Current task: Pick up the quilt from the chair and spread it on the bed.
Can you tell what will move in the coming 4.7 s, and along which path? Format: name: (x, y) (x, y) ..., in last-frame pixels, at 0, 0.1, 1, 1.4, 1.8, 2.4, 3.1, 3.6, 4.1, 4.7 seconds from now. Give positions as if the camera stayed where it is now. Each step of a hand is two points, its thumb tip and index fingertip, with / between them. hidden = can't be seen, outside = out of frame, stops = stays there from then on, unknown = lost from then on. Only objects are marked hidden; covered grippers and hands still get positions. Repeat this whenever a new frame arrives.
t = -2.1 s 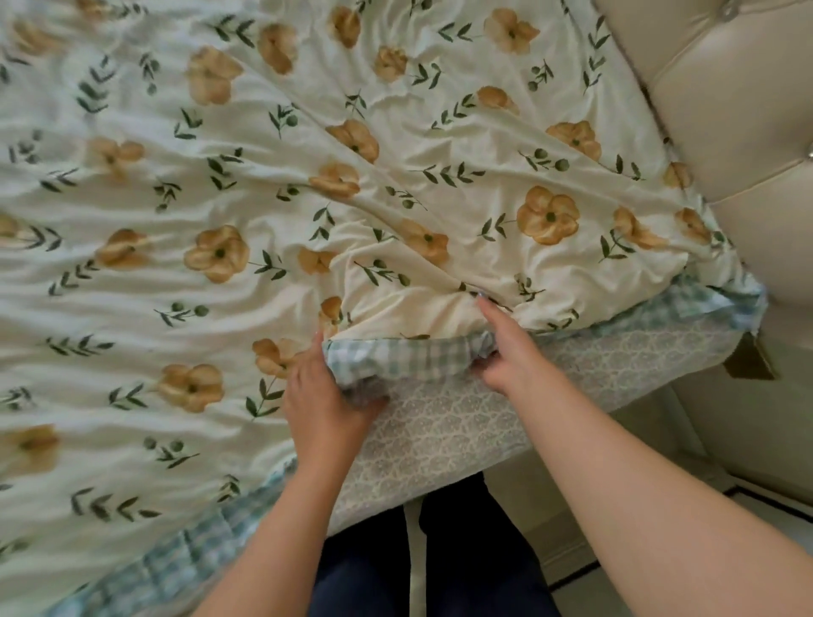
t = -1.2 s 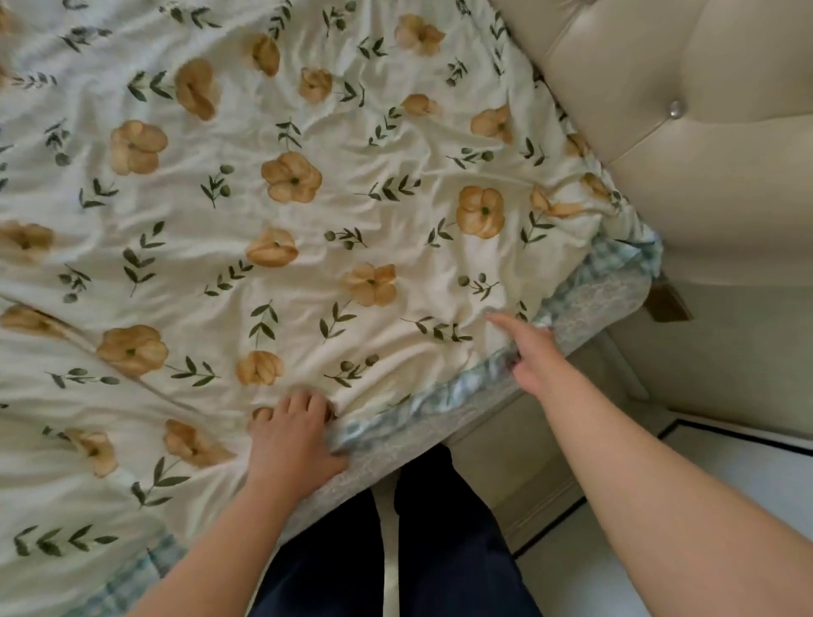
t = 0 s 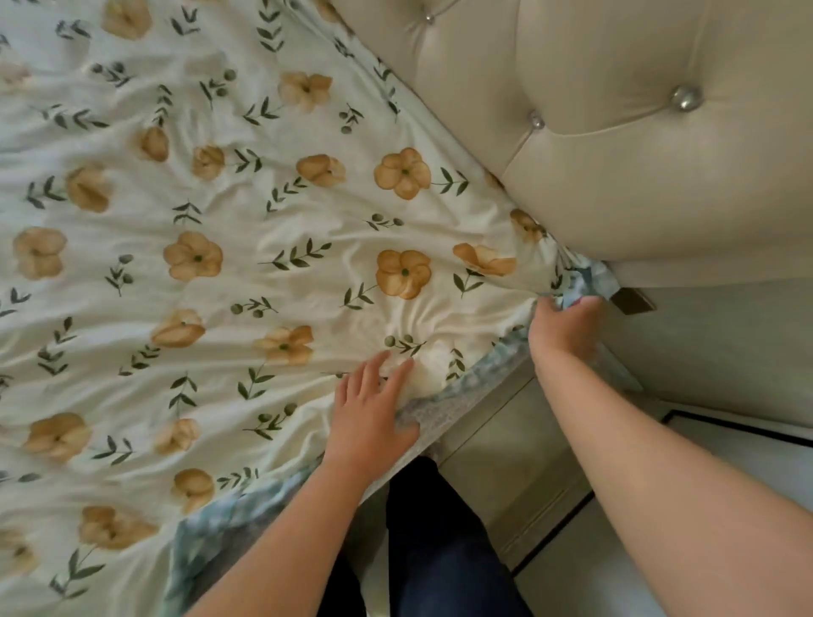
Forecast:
floral quilt with checked trim: (229, 254) (217, 275) outside outside outside outside outside outside outside outside
left hand: (419, 421)/(410, 357) (378, 428)/(371, 378) outside outside outside outside outside outside outside outside
right hand: (545, 294)/(566, 302) (499, 312)/(509, 317) outside outside outside outside outside outside outside outside

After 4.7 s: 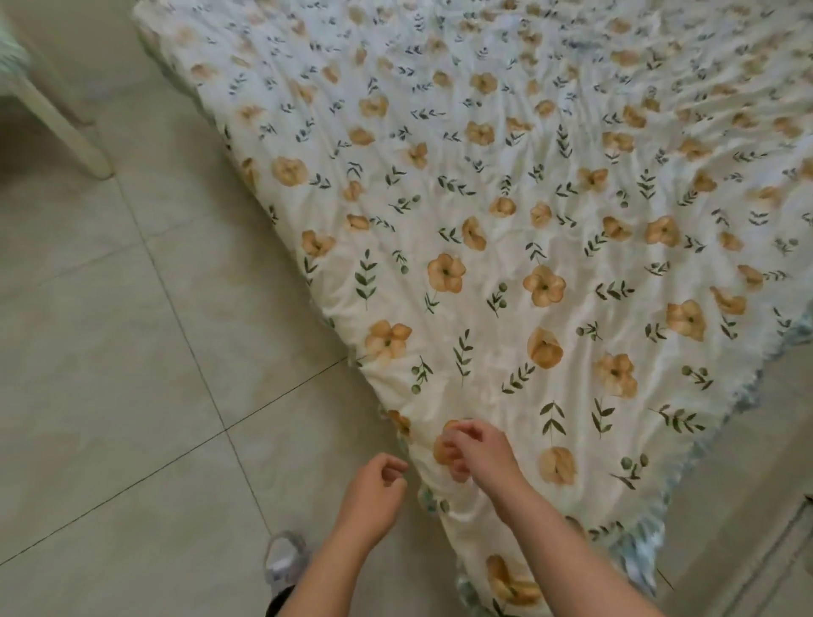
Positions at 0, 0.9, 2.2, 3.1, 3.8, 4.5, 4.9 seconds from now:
floral quilt with checked trim: (546, 178) (402, 82) (295, 31) outside outside (566, 170) (566, 170)
left hand: (399, 483)/(408, 473) (249, 163)/(280, 176) (173, 49)/(183, 64) (139, 65)/(143, 69) outside outside outside
right hand: (450, 435)/(446, 434) (366, 281)/(379, 290) (218, 112)/(222, 134) (168, 61)/(176, 64) (151, 37)/(174, 4) outside outside

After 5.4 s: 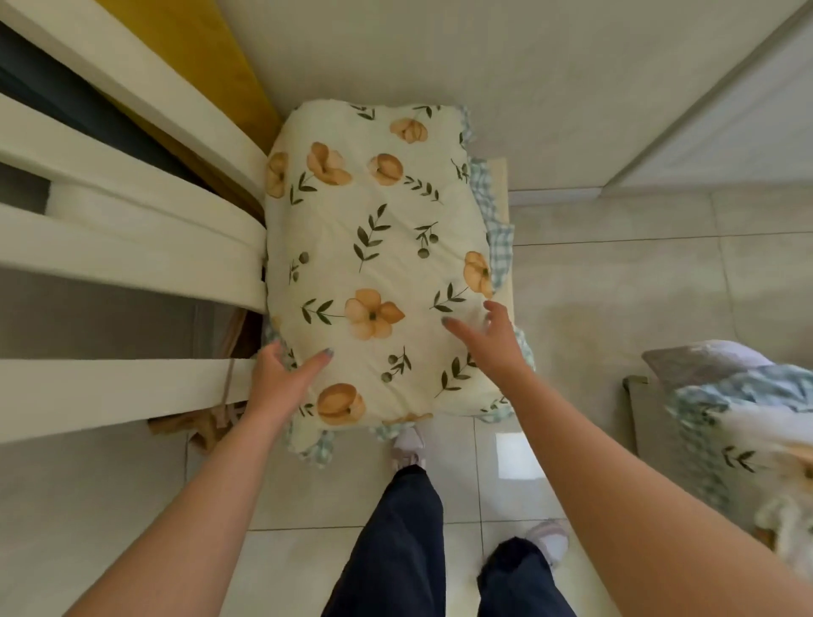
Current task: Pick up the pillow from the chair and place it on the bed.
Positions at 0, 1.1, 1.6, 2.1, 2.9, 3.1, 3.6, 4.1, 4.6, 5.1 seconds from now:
floral pillow with checked ruffle: (379, 267) (546, 524) outside outside hidden hidden outside outside outside outside
left hand: (332, 354)/(301, 341) outside/(498, 570) unknown
right hand: (441, 317)/(483, 301) outside unknown

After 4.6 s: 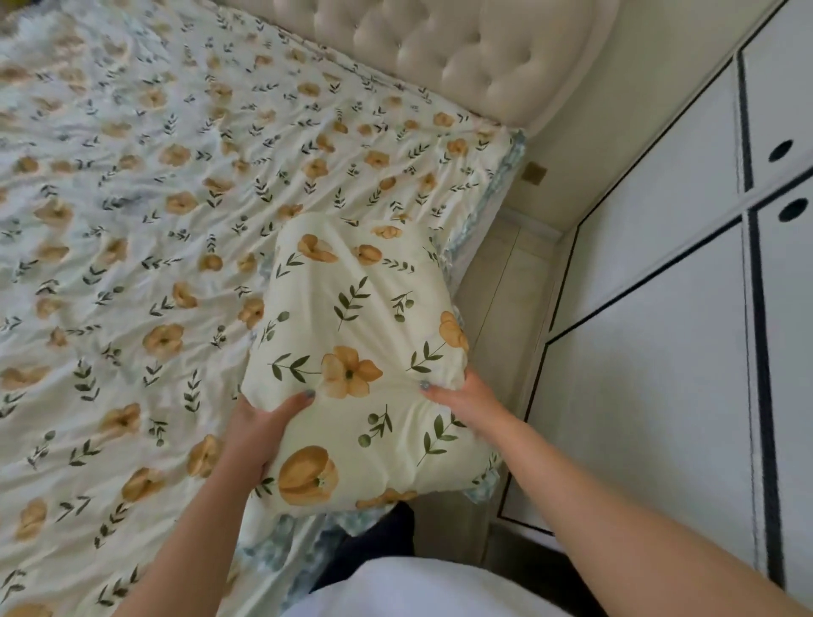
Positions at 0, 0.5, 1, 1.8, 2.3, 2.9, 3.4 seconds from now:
floral pillow with checked ruffle: (358, 363) (381, 201) (370, 190) (361, 191) (377, 138) (361, 78) (355, 87)
left hand: (312, 388)/(270, 378) (365, 214)/(325, 219) (345, 216)/(321, 210) (361, 224)/(345, 269) (310, 152)/(306, 156) (369, 111)/(341, 120) (375, 120)/(347, 112)
right hand: (416, 383)/(432, 359) (431, 232)/(444, 231) (418, 229)/(414, 233) (371, 141)/(377, 143) (425, 115)/(429, 124) (397, 98)/(410, 115) (398, 106)/(409, 103)

